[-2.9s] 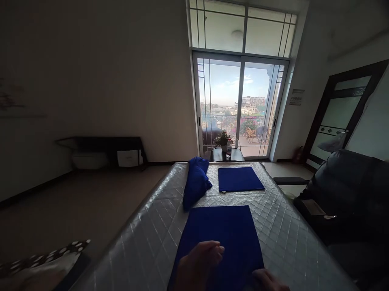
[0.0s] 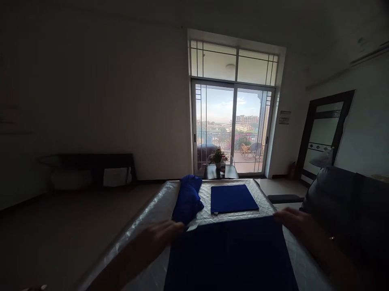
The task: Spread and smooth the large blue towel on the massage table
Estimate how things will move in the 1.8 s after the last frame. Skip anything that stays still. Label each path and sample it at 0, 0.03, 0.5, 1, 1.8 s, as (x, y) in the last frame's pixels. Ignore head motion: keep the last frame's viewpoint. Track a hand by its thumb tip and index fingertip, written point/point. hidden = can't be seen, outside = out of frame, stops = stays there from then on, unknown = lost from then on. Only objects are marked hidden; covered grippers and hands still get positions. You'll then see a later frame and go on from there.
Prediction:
folded blue towel: (230, 255) (230, 248) (233, 171) (233, 195) (231, 196)
left hand: (174, 231)/(184, 229) (182, 218)/(190, 219) (204, 176)/(209, 170) unknown
right hand: (278, 217)/(270, 214) (274, 208)/(268, 207) (258, 170)/(255, 170) (255, 206)/(252, 205) (248, 208)/(246, 204)

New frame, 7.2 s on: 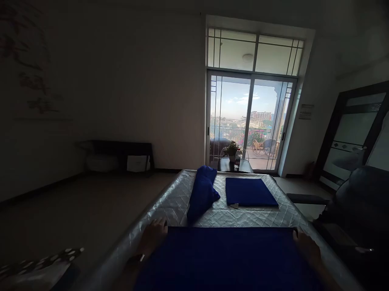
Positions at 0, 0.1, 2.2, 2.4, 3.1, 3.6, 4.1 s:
large blue towel: (230, 260) (229, 259) (227, 263) (230, 263) (235, 262) (226, 271) (226, 271)
left hand: (164, 225)/(167, 227) (166, 224)/(166, 227) (170, 235)/(176, 224) (171, 236)/(177, 225) (172, 234)/(179, 227) (234, 242)/(232, 228) (215, 232)/(213, 220)
right hand: (293, 231)/(291, 230) (293, 231)/(291, 230) (282, 237)/(285, 228) (283, 236)/(286, 227) (288, 236)/(291, 228) stops

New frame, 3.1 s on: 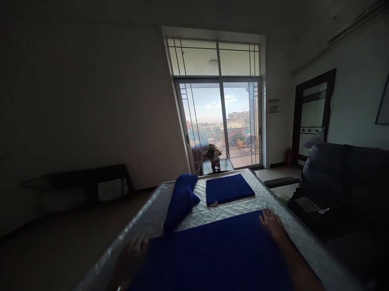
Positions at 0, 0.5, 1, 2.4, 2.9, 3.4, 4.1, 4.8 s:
large blue towel: (211, 255) (203, 267) stops
left hand: (145, 250)/(154, 241) (210, 237)/(210, 226) (192, 234)/(190, 224) (198, 234)/(197, 225) (198, 236)/(197, 225) (164, 247)/(165, 236) (141, 251)/(141, 241) (141, 251)/(139, 241)
right hand: (261, 217)/(264, 209) (261, 217)/(264, 209) (260, 217)/(263, 209) (238, 225)/(242, 215) (257, 218)/(260, 209) stops

